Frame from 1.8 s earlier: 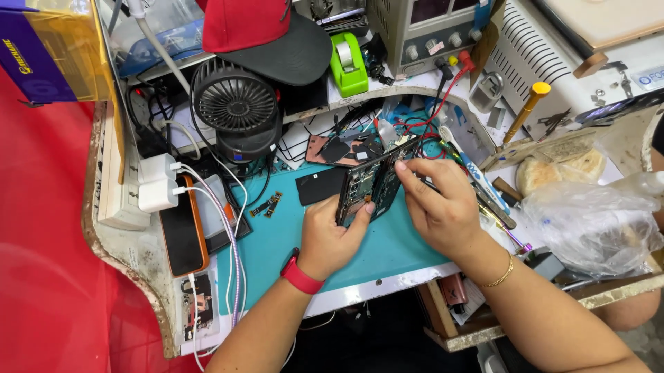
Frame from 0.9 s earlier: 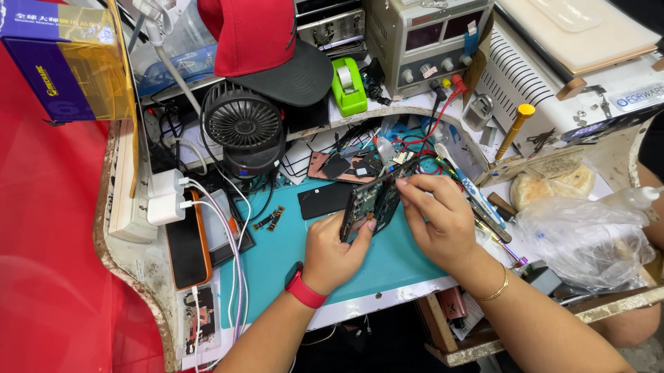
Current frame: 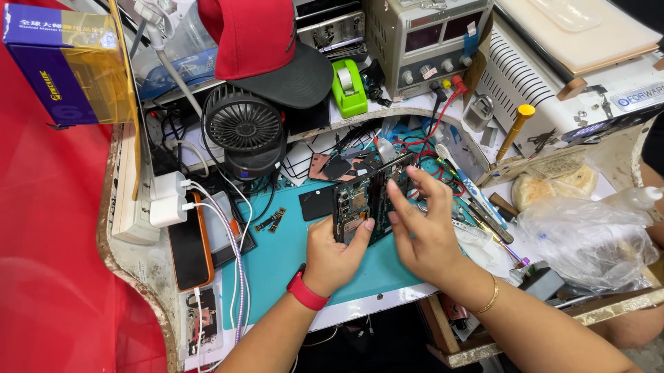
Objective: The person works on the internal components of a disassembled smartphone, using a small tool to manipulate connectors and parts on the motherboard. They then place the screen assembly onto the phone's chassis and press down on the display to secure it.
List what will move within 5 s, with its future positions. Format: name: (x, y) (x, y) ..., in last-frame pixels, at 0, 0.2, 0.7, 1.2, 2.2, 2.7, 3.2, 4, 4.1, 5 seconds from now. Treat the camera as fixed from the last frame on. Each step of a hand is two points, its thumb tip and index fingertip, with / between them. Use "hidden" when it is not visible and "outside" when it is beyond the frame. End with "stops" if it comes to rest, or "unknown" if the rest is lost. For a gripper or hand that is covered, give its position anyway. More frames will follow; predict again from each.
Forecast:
opened foldable smartphone chassis: (371, 204) (371, 203) (370, 207) (372, 212) (338, 231) (343, 241) (336, 218) (373, 191) (369, 187) (368, 181)
small green circuit board with long arm: hidden hidden (393, 181) (395, 184) (364, 212) (365, 203) (366, 194) (398, 155) (394, 149) (385, 146)
left hand: (368, 217)/(364, 229) (366, 216)/(363, 227) (365, 216)/(361, 224) (363, 222)/(362, 225) (333, 233)/(331, 194) (338, 240)/(341, 199) (325, 215)/(323, 174) (352, 227)/(346, 178) (353, 225)/(346, 177) (358, 222)/(348, 181)
right hand: (396, 209)/(390, 181) (399, 206)/(389, 181) (408, 188)/(400, 180) (404, 188)/(403, 187) (390, 215)/(376, 221) (382, 230)/(386, 236) (405, 195)/(393, 178) (421, 182)/(402, 169) (420, 184)/(430, 153) (387, 206)/(382, 202)

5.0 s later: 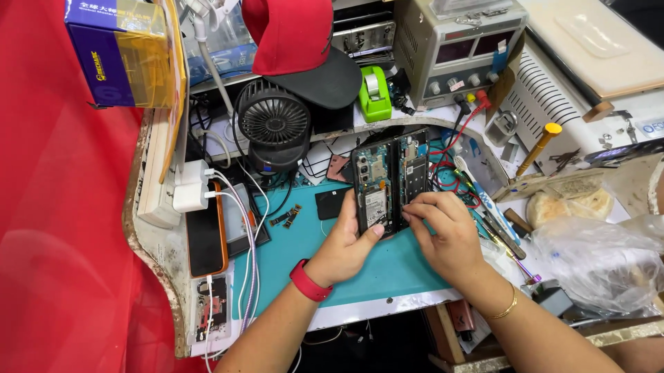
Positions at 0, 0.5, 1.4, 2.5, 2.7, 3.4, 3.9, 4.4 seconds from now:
opened foldable smartphone chassis: (392, 184) (394, 186) (382, 180) (396, 198) (400, 201) (410, 211) stops
small green circuit board with long arm: (412, 151) (415, 152) (406, 147) (428, 179) (432, 182) (442, 187) stops
left hand: (378, 224)/(372, 182) (377, 223)/(374, 185) (368, 215)/(361, 175) (373, 224)/(381, 196) (372, 225)/(383, 198) (386, 237)/(396, 210) (383, 233)/(392, 208) (381, 230)/(391, 203)
right hand: (408, 210)/(404, 206) (409, 210)/(409, 212) (420, 211)/(406, 206) (449, 195)/(439, 173) (449, 191)/(439, 178) (439, 195)/(453, 190) (447, 191)/(449, 176) (448, 190)/(450, 185)

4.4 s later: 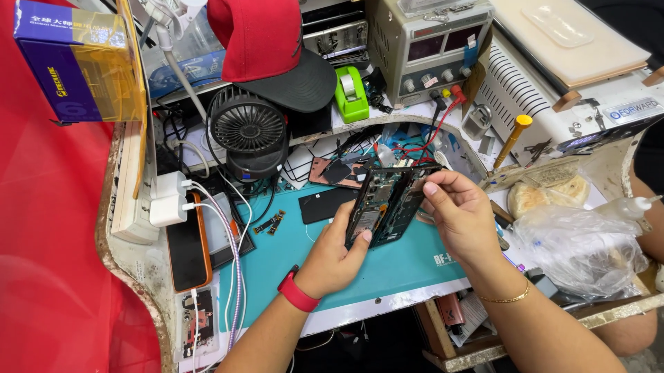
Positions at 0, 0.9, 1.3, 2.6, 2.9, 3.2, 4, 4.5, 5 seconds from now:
opened foldable smartphone chassis: (389, 205) (387, 213) (386, 203) (387, 204) (375, 226) (372, 267) (371, 267) (360, 271) (360, 271)
small green circuit board with long arm: (420, 183) (418, 190) (416, 180) (420, 183) (440, 178) (452, 171) (437, 175) (308, 185) (290, 188)
left hand: (362, 231)/(370, 203) (369, 232)/(369, 203) (361, 229)/(368, 202) (364, 231)/(371, 202) (353, 239)/(361, 208) (354, 256)/(367, 240) (347, 258)/(348, 233) (225, 194)/(224, 187) (266, 190)/(271, 184)
right hand: (427, 186)/(429, 181) (424, 195)/(429, 190) (423, 189)/(429, 191) (418, 196)/(427, 187) (447, 178)/(452, 170) (457, 169)/(463, 163) (438, 177)/(448, 170) (316, 184)/(325, 183) (357, 181)/(356, 174)

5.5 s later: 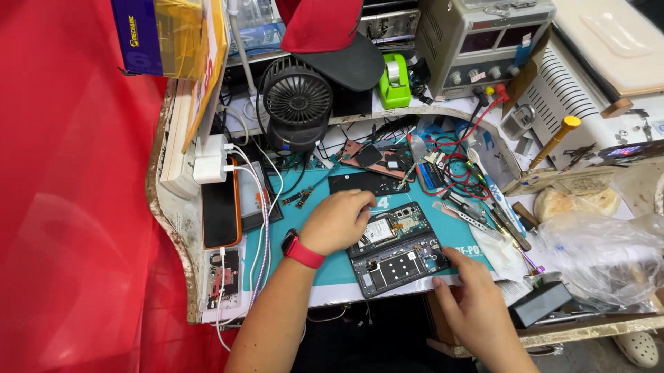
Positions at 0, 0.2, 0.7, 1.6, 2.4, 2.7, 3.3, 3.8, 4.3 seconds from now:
opened foldable smartphone chassis: (396, 250) (388, 250) (382, 254) stops
black precision screwdriver: hidden hidden (469, 209) (422, 198) (411, 206) (403, 204) stops
left hand: (366, 210)/(373, 209) (367, 213)/(376, 213) (365, 203)/(375, 195) (376, 222)/(375, 218) (367, 212)/(372, 211) (365, 218)/(372, 215) (358, 217)/(367, 216) stops
right hand: (438, 281)/(446, 249) (430, 285)/(436, 252) (475, 216)/(471, 201) (413, 213)/(431, 173) (405, 217)/(413, 189) (393, 214)/(402, 194) stops

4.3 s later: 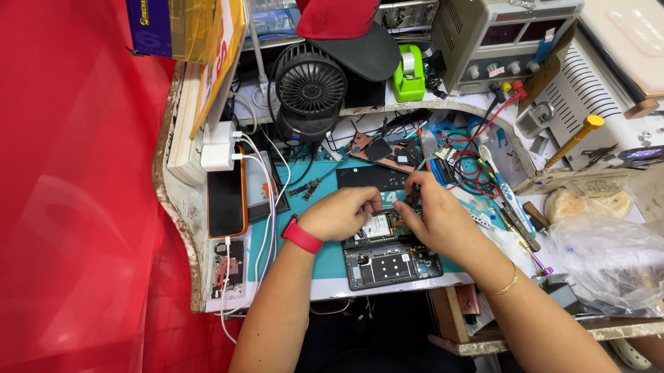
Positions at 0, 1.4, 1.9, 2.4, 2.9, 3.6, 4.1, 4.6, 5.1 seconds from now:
black precision screwdriver: (412, 197) (421, 199) (419, 200) (402, 203) (403, 200) (407, 195) (431, 185) (452, 210) (442, 218)
left hand: (366, 213)/(375, 212) (379, 211)/(380, 213) (379, 215)/(378, 219) (378, 217)/(378, 219) (378, 219)/(378, 219) (378, 206)/(381, 208) (395, 206)/(395, 207) (385, 207)/(383, 208) (381, 213)/(380, 214)
right hand: (405, 207)/(410, 193) (409, 210)/(422, 192) (408, 210)/(419, 193) (396, 211)/(397, 199) (391, 209)/(397, 191) (399, 209)/(405, 189) (419, 197)/(434, 177) (439, 221)/(450, 202) (428, 225)/(442, 210)

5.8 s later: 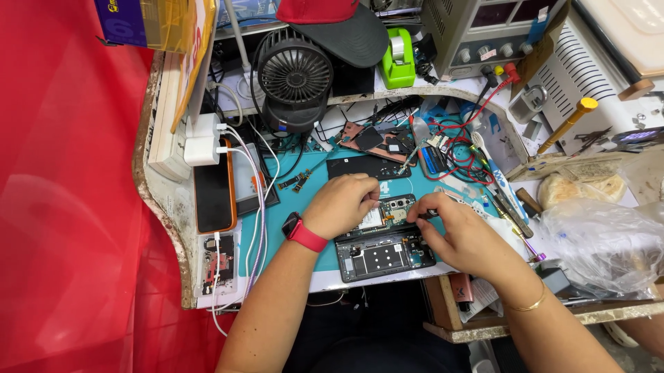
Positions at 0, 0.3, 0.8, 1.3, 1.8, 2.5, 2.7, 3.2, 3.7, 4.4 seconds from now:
black precision screwdriver: (426, 214) (429, 213) (432, 207) (425, 212) (426, 211) (437, 206) (445, 199) (462, 190) (473, 182) (441, 170)
left hand: (372, 204)/(372, 205) (371, 204)/(371, 204) (379, 202)/(377, 203) (381, 198)/(379, 199) (383, 192)/(380, 192) (399, 210)/(396, 211) (401, 211)/(398, 210) (343, 178)/(342, 190) (228, 187)/(240, 186) (384, 307)/(386, 215)
right hand: (416, 223)/(419, 213) (419, 220)/(423, 212) (420, 214)/(429, 200) (411, 224)/(421, 202) (421, 221)/(424, 205) (430, 219)/(436, 199) (433, 211)/(448, 191) (452, 196)/(479, 184) (462, 186)/(488, 177) (443, 201)/(434, 166)

